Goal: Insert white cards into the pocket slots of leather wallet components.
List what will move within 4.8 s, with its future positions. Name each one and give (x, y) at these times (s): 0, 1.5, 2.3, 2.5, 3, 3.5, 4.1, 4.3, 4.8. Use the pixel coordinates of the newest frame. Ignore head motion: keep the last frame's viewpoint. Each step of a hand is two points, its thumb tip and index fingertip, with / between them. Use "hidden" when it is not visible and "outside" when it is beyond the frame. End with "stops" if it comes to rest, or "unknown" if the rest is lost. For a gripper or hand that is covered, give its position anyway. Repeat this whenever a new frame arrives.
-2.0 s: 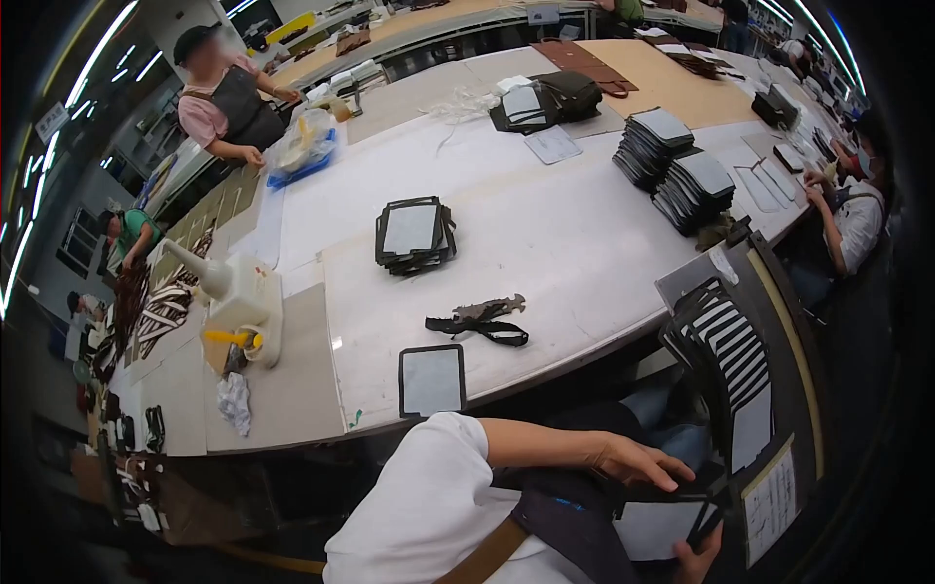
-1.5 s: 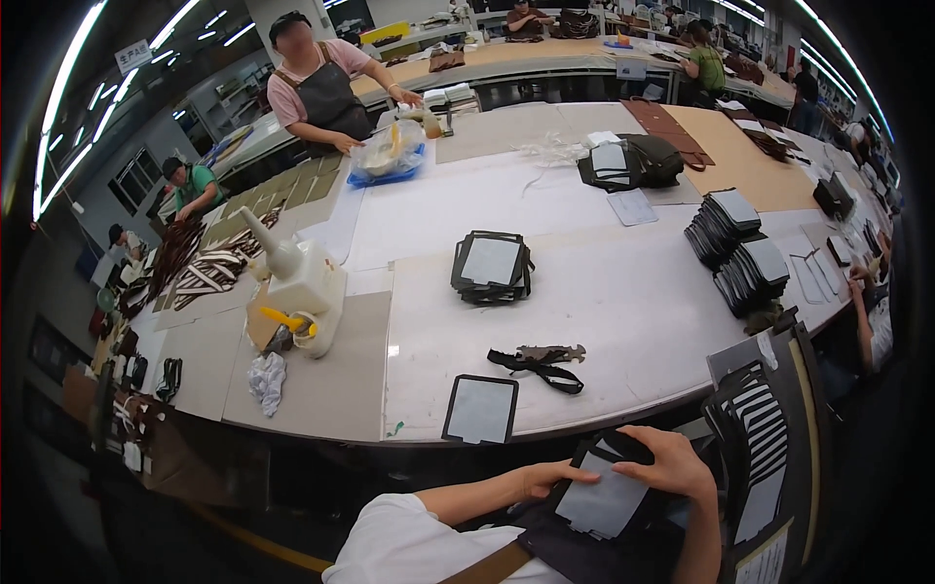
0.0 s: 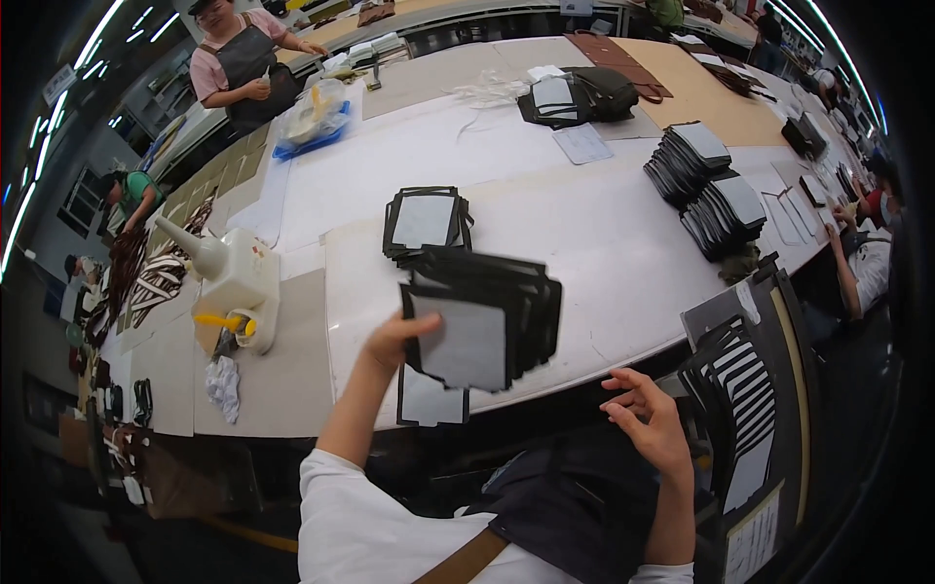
black leather panel with grey lining: (747, 476) (747, 476) (747, 476) (747, 476) (753, 466) (843, 448) (791, 435) stops
left hand: (432, 319)/(446, 297) (168, 454)/(167, 456) (711, 437)/(738, 438) (711, 458)/(738, 443) (697, 447)/(728, 440) (771, 423)/(795, 406) (764, 411)/(792, 421) (763, 409)/(791, 417) (773, 414)/(794, 416)
right hand: (611, 408)/(618, 369) (596, 467)/(590, 456) (703, 511)/(734, 496) (714, 517)/(730, 493) (737, 507)/(738, 496) (823, 457)/(828, 448) (774, 460)/(795, 439) (774, 454)/(791, 434) (778, 450)/(793, 435)

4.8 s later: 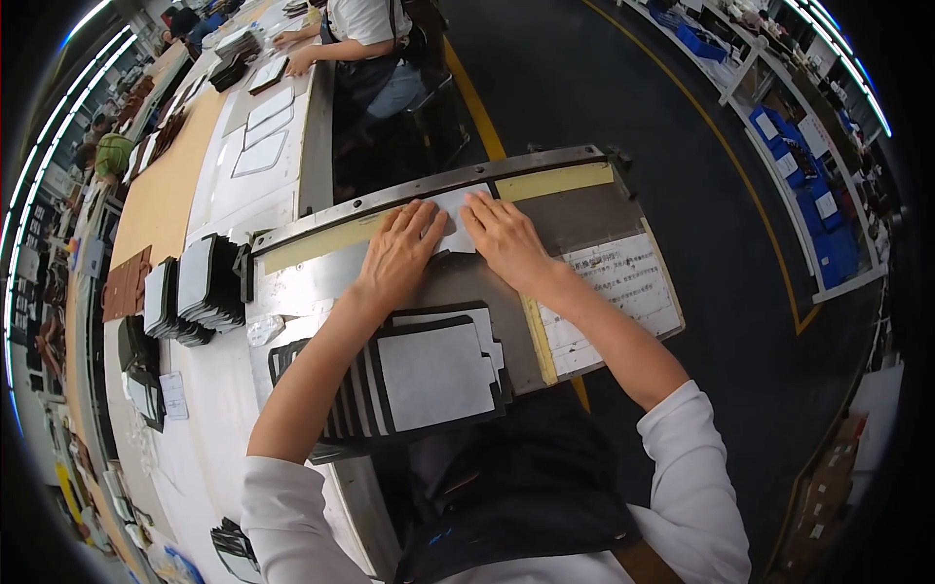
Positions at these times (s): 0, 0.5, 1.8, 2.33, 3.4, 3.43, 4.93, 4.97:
black leather panel with grey lining: (457, 220) (452, 219) (451, 230) (575, 273) (601, 303) stops
left hand: (425, 248)/(438, 209) (418, 237)/(432, 207) (433, 282)/(433, 232) (444, 426)/(432, 373) (458, 416)/(443, 371) (459, 413)/(443, 370) (491, 350)/(464, 318) (492, 351)/(464, 319)
right hand: (483, 230)/(467, 205) (472, 228)/(464, 204) (487, 243)/(468, 212) (588, 294)/(575, 248) (512, 389)/(487, 383) (521, 388)/(497, 382) (510, 314)/(505, 299) (514, 313)/(509, 298)

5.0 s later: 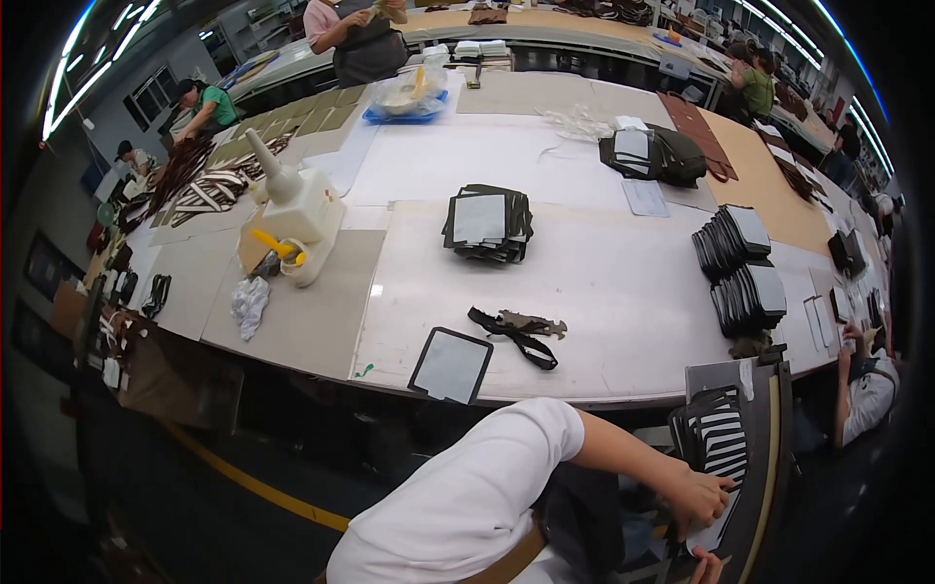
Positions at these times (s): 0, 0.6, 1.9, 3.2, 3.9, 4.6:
black leather panel with grey lining: (709, 523) (716, 514) (755, 510) (749, 509) (746, 504) outside
left hand: (671, 541)/(696, 522) (680, 512)/(684, 515) (720, 512)/(751, 512) (738, 484)/(760, 497) (733, 494)/(755, 497) (672, 501)/(711, 513)
right hand: (702, 560)/(704, 554) (711, 548)/(708, 539) (725, 527)/(748, 521) (736, 532)/(752, 523) (728, 522)/(749, 522) (644, 568)/(690, 551)

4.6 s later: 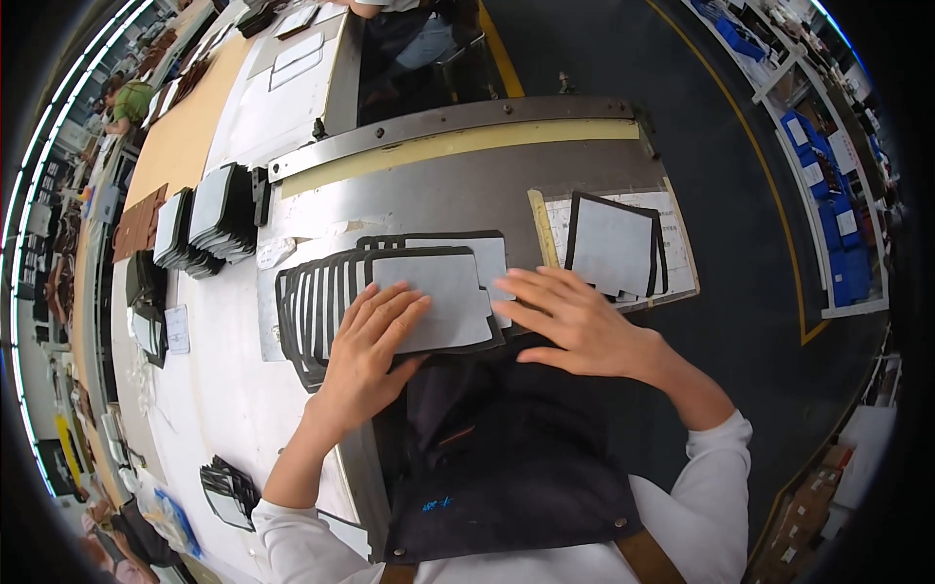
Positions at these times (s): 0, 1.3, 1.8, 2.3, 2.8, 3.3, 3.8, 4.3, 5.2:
black leather panel with grey lining: (431, 301) (466, 170) (463, 159) (462, 160) (461, 163) (609, 250) stops
black leather panel with grey lining: hidden (414, 306) (414, 306) (414, 306) (414, 306) (414, 306) (404, 289) (403, 265) (479, 162)
left hand: (416, 360)/(430, 301) (435, 196)/(460, 163) (428, 190)/(448, 149) (434, 194)/(447, 149) (437, 203)/(441, 160) (416, 360)/(410, 296) (395, 333)/(377, 297) (363, 296)/(361, 267) (454, 195)/(468, 154)
right hand: (528, 358)/(501, 305) (500, 198)/(483, 159) (490, 176)/(476, 148) (492, 177)/(475, 147) (494, 177)/(476, 150) (565, 346)/(553, 288) (452, 282)/(427, 269) (425, 278)/(400, 242) (509, 183)/(488, 153)

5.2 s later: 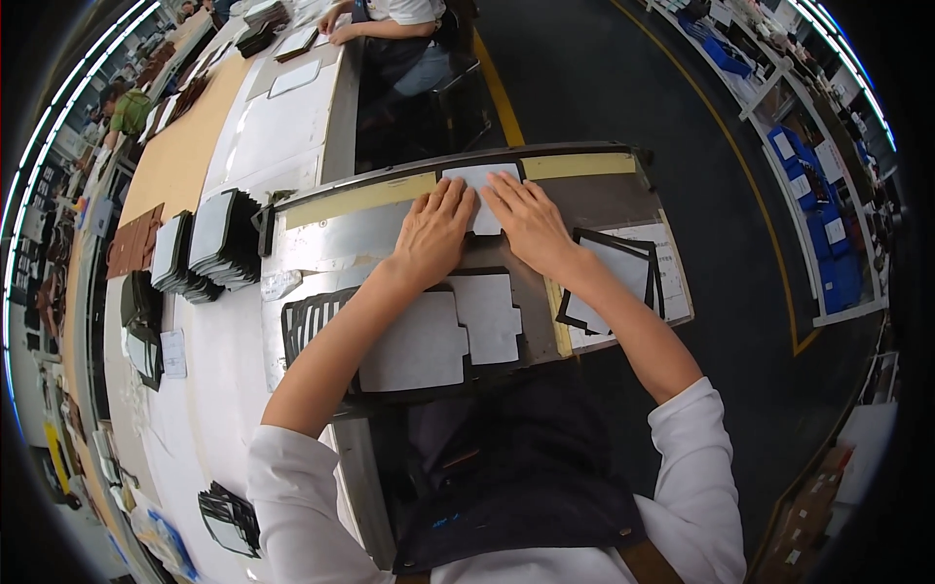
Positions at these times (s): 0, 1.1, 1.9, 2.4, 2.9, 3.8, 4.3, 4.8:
black leather panel with grey lining: (481, 197) (479, 200) (600, 291) stops
black leather panel with grey lining: (412, 342) (412, 342) (412, 342) (439, 249) (457, 203) (463, 197) (462, 204) (471, 211)
left hand: (456, 230)/(471, 189) (449, 228)/(465, 186) (422, 397)/(418, 334) (370, 360)/(367, 316) (452, 246)/(456, 191) (426, 223)/(450, 178) (433, 232)/(449, 189) (443, 258)/(443, 197)
right hand: (510, 217)/(490, 189) (506, 209)/(486, 184) (594, 346)/(578, 293) (483, 220)/(475, 233) (480, 238)/(463, 215) (491, 206)/(471, 184) (493, 212)/(474, 186) (521, 210)/(492, 183)

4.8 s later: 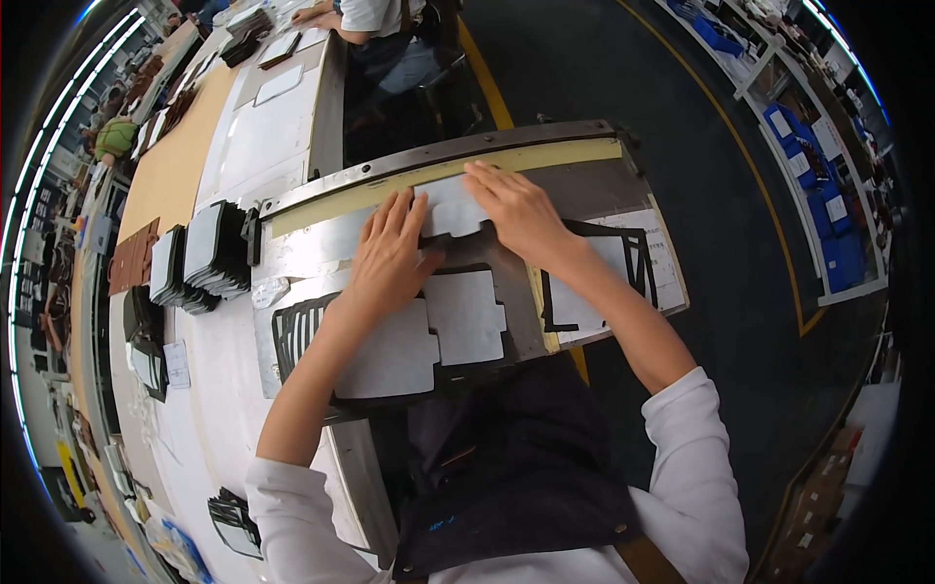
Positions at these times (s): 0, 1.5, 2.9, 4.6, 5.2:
black leather panel with grey lining: (450, 207) (580, 285) (580, 285) hidden hidden
black leather panel with grey lining: (386, 349) (434, 118) (451, 193) (575, 289) (575, 289)
black leather panel with grey lining: hidden (372, 344) (372, 344) (372, 344) (401, 163)
left hand: (426, 256)/(422, 195) (379, 384)/(352, 331) (424, 216)/(436, 174) (395, 394)/(374, 340) (361, 369)/(316, 315)
right hand: (502, 202)/(471, 177) (473, 120)/(473, 127) (480, 200)/(465, 175) (595, 303)/(572, 259) (439, 152)/(433, 154)

